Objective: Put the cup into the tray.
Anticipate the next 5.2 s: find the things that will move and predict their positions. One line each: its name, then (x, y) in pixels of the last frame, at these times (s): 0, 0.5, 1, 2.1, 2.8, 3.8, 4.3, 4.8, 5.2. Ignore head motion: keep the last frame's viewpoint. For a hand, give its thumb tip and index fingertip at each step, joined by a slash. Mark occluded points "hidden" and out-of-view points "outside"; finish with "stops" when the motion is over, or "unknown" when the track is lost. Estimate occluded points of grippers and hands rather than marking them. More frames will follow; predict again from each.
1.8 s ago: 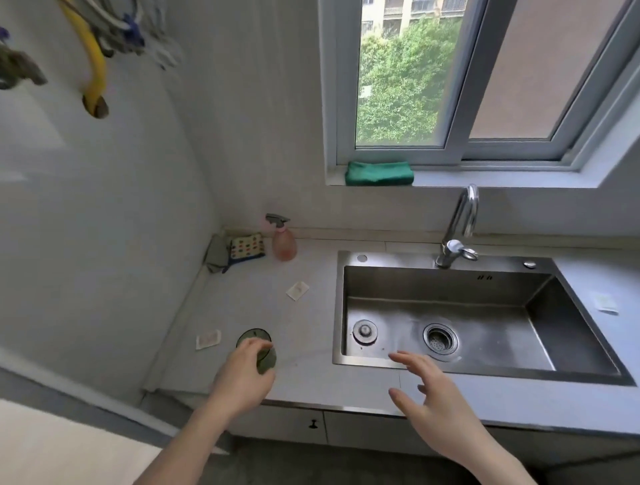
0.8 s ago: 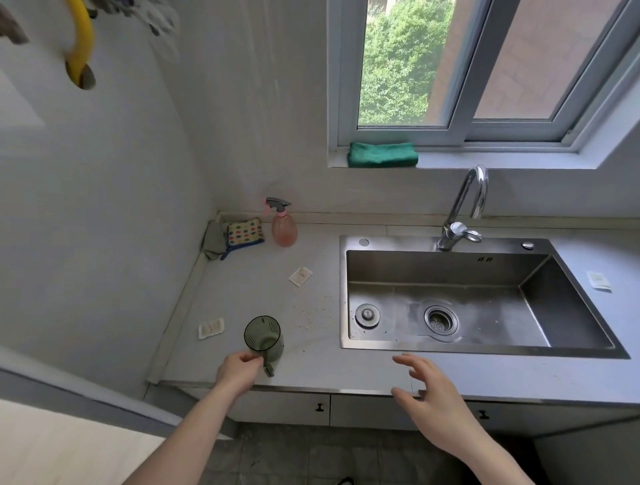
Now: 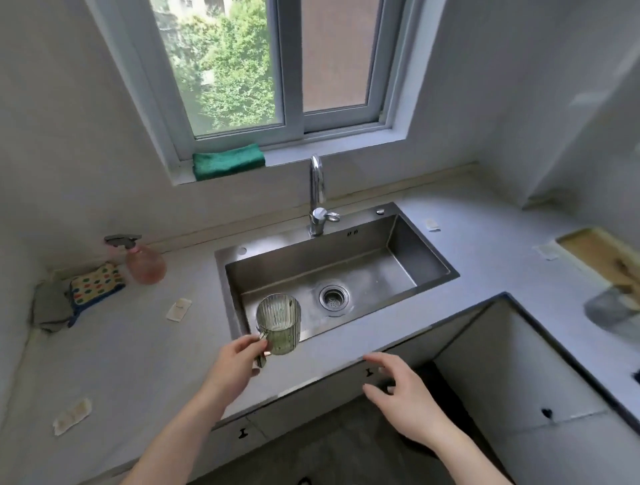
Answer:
green ribbed glass mug: (279, 324) (450, 295) (563, 294) (588, 291) stops
left hand: (263, 342)/(272, 346) (438, 308)/(446, 318) (557, 295)/(557, 301) (632, 308)/outside outside unknown
right hand: (366, 384)/(364, 355) (554, 383)/(555, 358) outside outside outside unknown

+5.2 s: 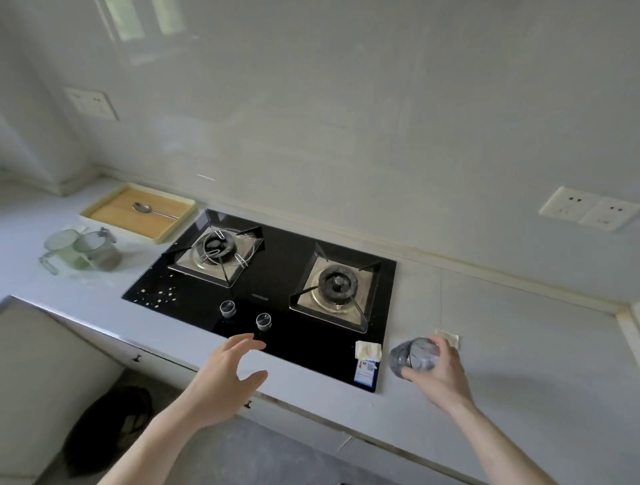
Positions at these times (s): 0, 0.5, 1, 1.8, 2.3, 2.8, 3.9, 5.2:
green ribbed glass mug: (66, 249) (66, 249) (66, 249) (66, 249) (66, 249) (66, 249) (90, 197) (80, 200)
gray glass mug with handle: (99, 250) (99, 250) (99, 250) (99, 250) (99, 250) (99, 250) (93, 252) (106, 207)
gray textured glass tumbler: (413, 358) (204, 352) (88, 327) (80, 272) stops
left hand: (266, 368)/(269, 341) (84, 405)/(86, 375) outside outside outside (16, 259)/(25, 256) (64, 195)/(68, 202) outside/(3, 215)
right hand: (400, 373)/(423, 341) (183, 379)/(205, 325) (59, 352)/(80, 300) (56, 284)/(75, 256) (54, 278)/(80, 254) (45, 253)/(88, 227) (61, 249)/(86, 226) (77, 204)/(108, 188)

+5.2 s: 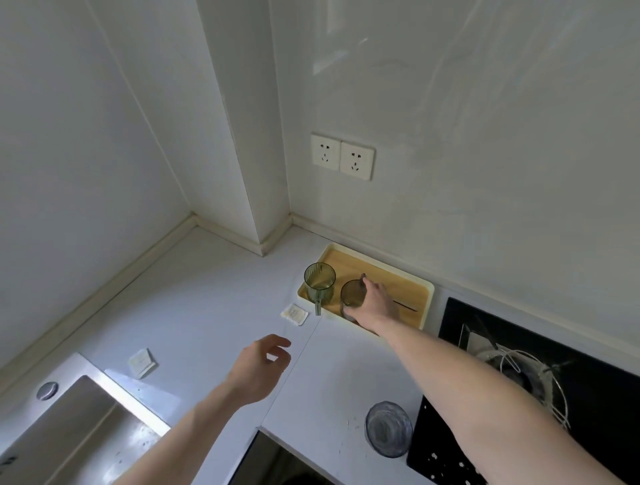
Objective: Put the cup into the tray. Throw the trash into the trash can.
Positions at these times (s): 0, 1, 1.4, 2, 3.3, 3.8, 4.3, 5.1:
gray textured glass tumbler: (388, 429) (381, 413) (401, 334) (397, 320) stops
left hand: (284, 351)/(292, 343) (327, 401)/(331, 388) (309, 393)/(313, 381) (292, 407)/(294, 394) outside outside outside outside
right hand: (341, 306)/(364, 278) (378, 439)/(383, 388) (390, 350)/(408, 315) (386, 335)/(407, 304) outside outside outside outside

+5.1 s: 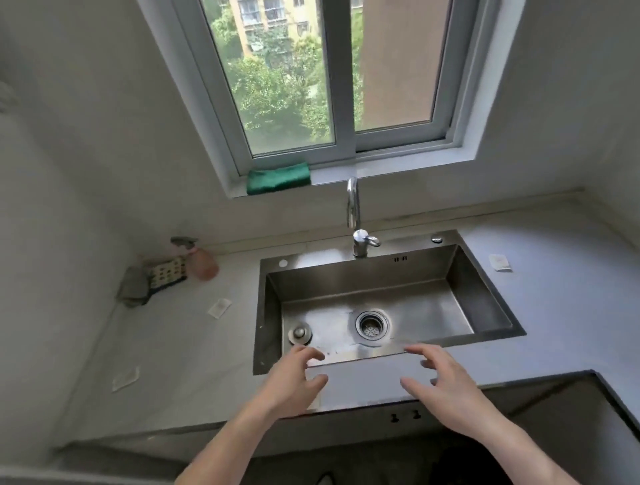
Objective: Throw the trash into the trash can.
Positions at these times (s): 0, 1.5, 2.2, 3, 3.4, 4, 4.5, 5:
white tea bag: (126, 378) (126, 378) (140, 364) (333, 359) (412, 410) (512, 460) outside hidden
white tea bag: (219, 308) (219, 308) (213, 316) (421, 421) outside hidden hidden hidden
left hand: (328, 372)/(326, 356) (150, 393)/(137, 374) (145, 387)/(141, 366) (309, 387)/(330, 356) (391, 437)/(412, 407) outside/(511, 461) outside (517, 371)/(538, 369)
right hand: (402, 378)/(403, 350) (207, 332)/(209, 316) (208, 333)/(210, 313) (400, 443)/(420, 419) outside outside outside (602, 449)/(596, 425)

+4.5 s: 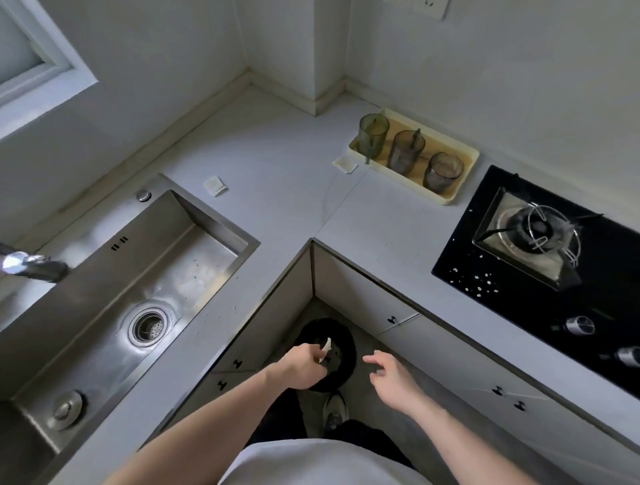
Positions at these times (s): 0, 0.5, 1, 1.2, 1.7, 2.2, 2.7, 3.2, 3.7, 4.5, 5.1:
white tea bag: (215, 186) (215, 186) (215, 186) (215, 186) (217, 184) (244, 196) (272, 219) (305, 309) (324, 326) hidden hidden
white tea bag: (345, 163) (345, 163) (345, 163) (345, 163) (345, 163) (347, 160) (334, 194) (351, 321) (357, 348) (347, 340) hidden
left hand: (321, 369)/(325, 357) (254, 296)/(269, 281) (224, 211)/(222, 196) (225, 208)/(224, 193) (228, 205)/(221, 192) (244, 223)/(240, 194) (263, 249)/(268, 218) (283, 330)/(301, 307) (307, 346)/(319, 324) (289, 325)/(306, 311) (351, 335)/(373, 315)
right hand: (376, 375)/(363, 358) (327, 308)/(319, 293) (289, 239)/(285, 224) (298, 227)/(295, 215) (338, 193)/(343, 177) (342, 182)/(346, 167) (328, 218)/(340, 200) (335, 340)/(349, 328) (342, 363)/(357, 355) (336, 355)/(348, 345) (411, 387)/(419, 366)

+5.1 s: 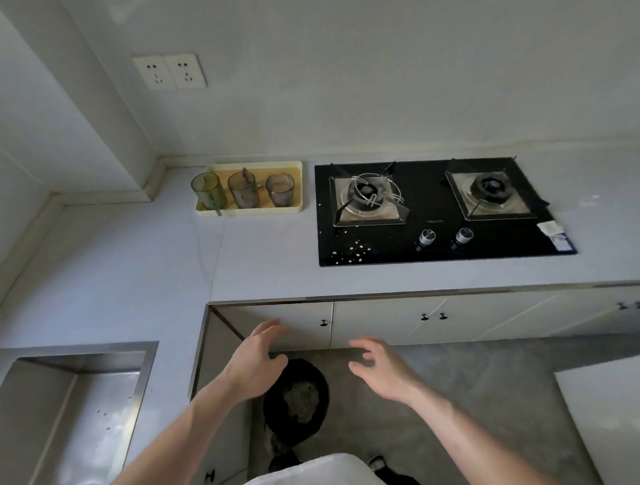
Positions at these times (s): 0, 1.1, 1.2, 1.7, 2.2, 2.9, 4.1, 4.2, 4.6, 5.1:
white tea bag: (550, 228) (550, 228) (550, 228) (550, 228) (550, 228) (547, 224) (430, 395) (417, 419) (348, 453) (285, 425)
yellowish white tea bag: (589, 200) (589, 200) (589, 200) (589, 200) (589, 200) (597, 200) (460, 333) (443, 348) (358, 374) (307, 384)
left hand: (279, 358)/(289, 329) (452, 273)/(465, 251) (451, 264)/(458, 244) (511, 236)/(515, 220) (568, 240)/(558, 228) (565, 244)/(553, 221) (495, 439)/(442, 403) (485, 465)/(428, 426) outside/(358, 461) (331, 441)/(293, 426)
right hand: (351, 361)/(349, 341) (538, 286)/(536, 269) (543, 280)/(542, 264) (580, 241)/(576, 227) (628, 224)/(623, 210) (597, 216)/(592, 205) (495, 361)/(463, 333) (480, 376)/(447, 348) (389, 394)/(358, 371) (326, 374)/(306, 368)

